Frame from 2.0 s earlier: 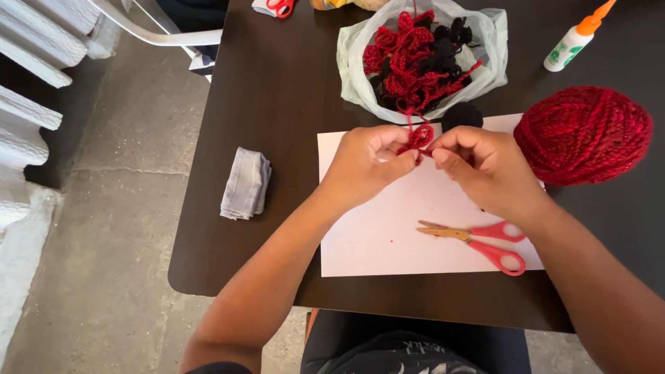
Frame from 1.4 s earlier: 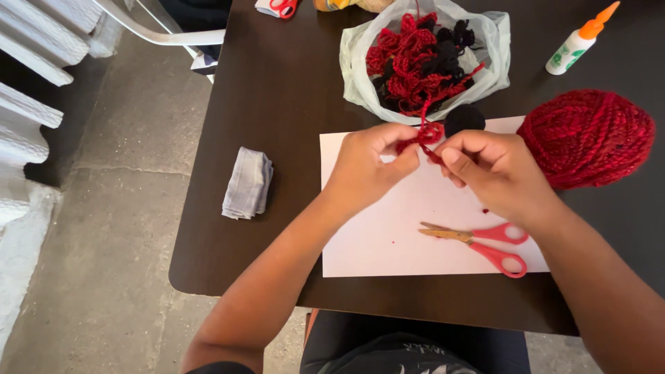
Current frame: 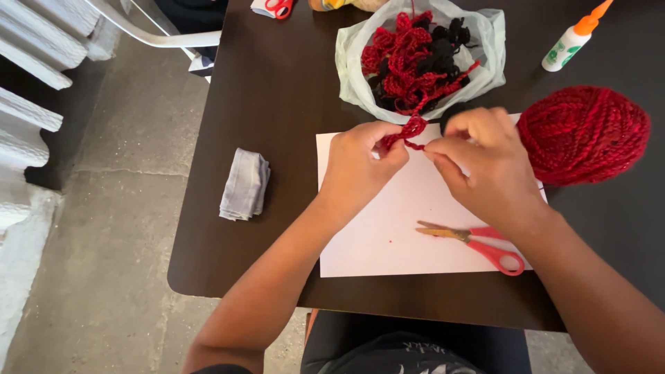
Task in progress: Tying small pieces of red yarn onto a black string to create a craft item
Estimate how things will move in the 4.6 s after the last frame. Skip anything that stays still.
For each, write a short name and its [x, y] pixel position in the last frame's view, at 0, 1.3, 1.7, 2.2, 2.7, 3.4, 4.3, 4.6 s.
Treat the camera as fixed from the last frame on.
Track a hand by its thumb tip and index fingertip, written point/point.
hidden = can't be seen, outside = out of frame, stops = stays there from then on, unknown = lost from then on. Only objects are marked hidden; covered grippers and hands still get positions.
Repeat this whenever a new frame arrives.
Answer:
looped red yarn bundle: [406, 134] [415, 155] [433, 147] [390, 167] [389, 165] [415, 158] [418, 137] [412, 145]
left hand: [405, 141]/[404, 136] [413, 164]/[424, 166] [427, 162]/[433, 153] [405, 177]/[402, 178] [385, 180]/[390, 187] [418, 165]/[414, 159] [420, 151]/[415, 144] [414, 146]/[418, 145]
right hand: [436, 148]/[431, 148] [447, 142]/[431, 164] [435, 153]/[437, 154] [418, 176]/[405, 181] [407, 186]/[404, 185] [425, 144]/[427, 145] [423, 157]/[433, 146] [419, 158]/[420, 146]

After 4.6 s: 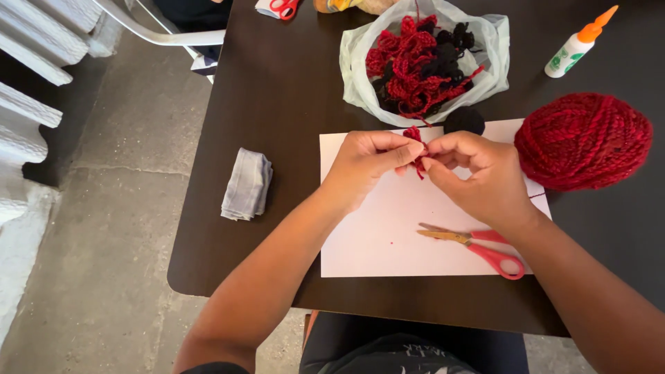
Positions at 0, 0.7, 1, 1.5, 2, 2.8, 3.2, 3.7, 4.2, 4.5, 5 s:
looped red yarn bundle: [416, 149] [424, 165] [426, 162] [432, 147] [426, 143] [426, 140] [425, 158] [432, 153] [437, 160] [439, 183] [390, 90]
left hand: [418, 150]/[422, 149] [422, 157]/[424, 151] [424, 154]/[425, 158] [418, 150]/[421, 149] [405, 143]/[397, 154] [418, 145]/[419, 146] [419, 158]/[421, 160] [417, 160]/[424, 164] [421, 160]/[431, 160] [431, 178]/[434, 185] [377, 92]/[381, 108]
right hand: [422, 162]/[424, 150] [442, 153]/[435, 159] [484, 141]/[481, 144] [452, 144]/[450, 150] [468, 142]/[460, 156] [447, 154]/[436, 148] [443, 160]/[436, 158] [451, 156]/[442, 152] [450, 165]/[448, 161] [449, 183]/[444, 192] [494, 122]/[483, 102]

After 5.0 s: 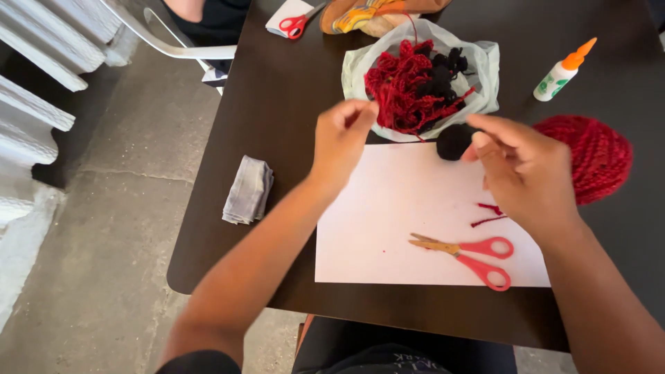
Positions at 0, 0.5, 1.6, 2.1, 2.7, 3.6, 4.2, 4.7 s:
large red yarn ball: [585, 156] [585, 156] [585, 156] [585, 156] [578, 158] [598, 153] [536, 188] [536, 188]
looped red yarn bundle: hidden hidden hidden hidden hidden hidden [412, 175] [441, 174]
short red yarn scrap: [490, 209] [490, 209] [491, 202] [365, 153] stops
left hand: [375, 107]/[378, 122] [390, 81]/[399, 72] [457, 201]/[478, 198] [403, 146]/[424, 147] [477, 136]/[474, 145] unknown
right hand: [481, 138]/[471, 119] [550, 104]/[539, 99] [547, 105]/[536, 104] [601, 93]/[540, 99] [564, 141]/[573, 99] [547, 150]/[607, 104] [426, 196]/[426, 152] [455, 146]/[447, 145]

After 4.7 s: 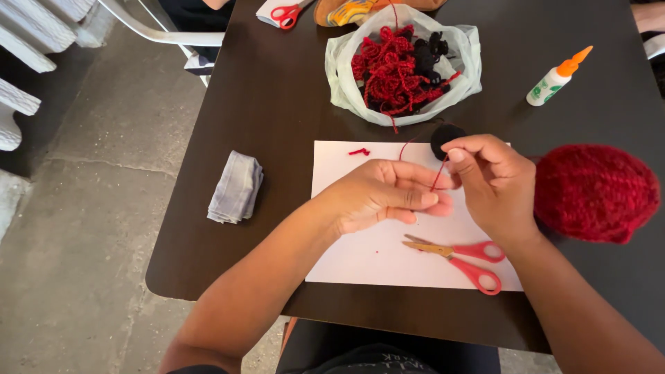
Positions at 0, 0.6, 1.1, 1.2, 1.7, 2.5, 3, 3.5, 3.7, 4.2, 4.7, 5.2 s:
looped red yarn bundle: [437, 177] [421, 170] [416, 149] [408, 139] [423, 159] [387, 119] [435, 189] [422, 147] [444, 208] [416, 146] [401, 151] [379, 141]
left hand: [434, 199]/[445, 182] [413, 176]/[429, 158] [415, 175]/[436, 133] [395, 161]/[422, 133] [416, 179]/[444, 143] [390, 150]/[401, 95] [417, 203]/[456, 174] [397, 167]/[435, 148] [412, 214]/[446, 217] [401, 164]/[430, 135] [396, 139]/[400, 168] [372, 119]/[375, 147]
right hand: [453, 148]/[444, 147] [434, 180]/[432, 182] [418, 190]/[422, 201] [416, 195]/[418, 201] [435, 181]/[423, 179] [425, 189]/[422, 181] [463, 165]/[455, 159] [466, 188]/[442, 184] [480, 154]/[471, 155] [443, 185]/[435, 186] [468, 149]/[466, 128] [469, 284]/[473, 266]

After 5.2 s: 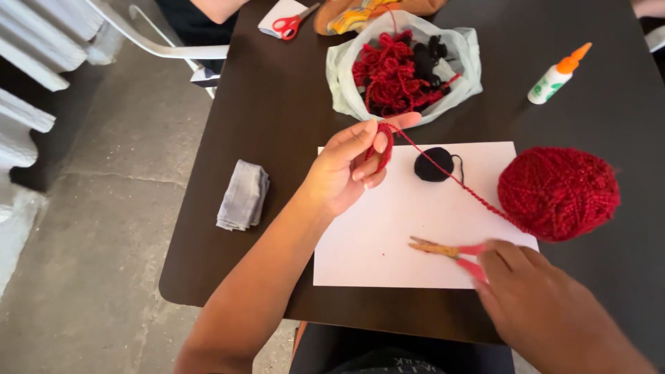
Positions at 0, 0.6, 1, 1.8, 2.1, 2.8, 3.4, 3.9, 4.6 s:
red-handled scissors: [458, 255] [452, 258] [434, 233] [453, 219] [433, 285] [444, 259] stops
looped red yarn bundle: [382, 145] [396, 158] [411, 174] [428, 189] [378, 131] [363, 121] [403, 155] [420, 162] [406, 151]
left hand: [375, 125]/[379, 151] [388, 138]/[388, 169] [403, 156]/[403, 187] [421, 186]/[424, 211] [366, 124]/[384, 144] [345, 110]/[362, 128] [402, 142]/[417, 152] [422, 159]/[432, 171] [402, 138]/[418, 145]
right hand: [479, 285]/[483, 267] [482, 284]/[493, 272] [446, 276]/[411, 289] [458, 276]/[426, 283] [472, 295]/[479, 285] [411, 166]/[416, 163] [470, 132]/[455, 143] [438, 166]/[430, 170] [440, 158]/[431, 153]

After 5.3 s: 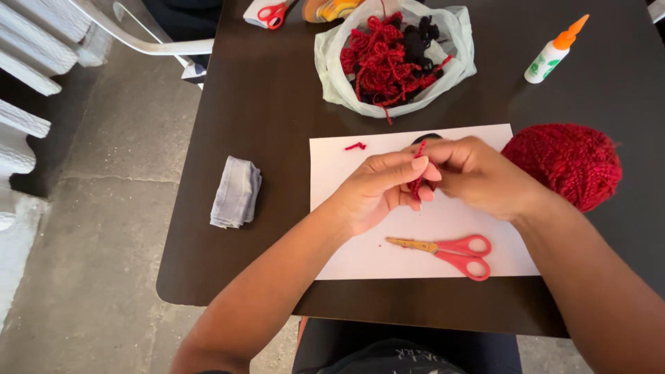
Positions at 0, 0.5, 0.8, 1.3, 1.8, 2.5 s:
looped red yarn bundle: [418, 177] [417, 165] [417, 158] [419, 152] [401, 142] [403, 148]
left hand: [420, 160]/[435, 164] [418, 140]/[434, 145] [410, 137]/[427, 141] [404, 132]/[418, 144] [414, 148]/[406, 146] [416, 156]/[407, 152]
right hand: [421, 182]/[411, 186] [405, 176]/[419, 168] [411, 152]/[435, 130] [448, 135]/[454, 142] [443, 126]/[425, 131] [436, 133]/[437, 154]

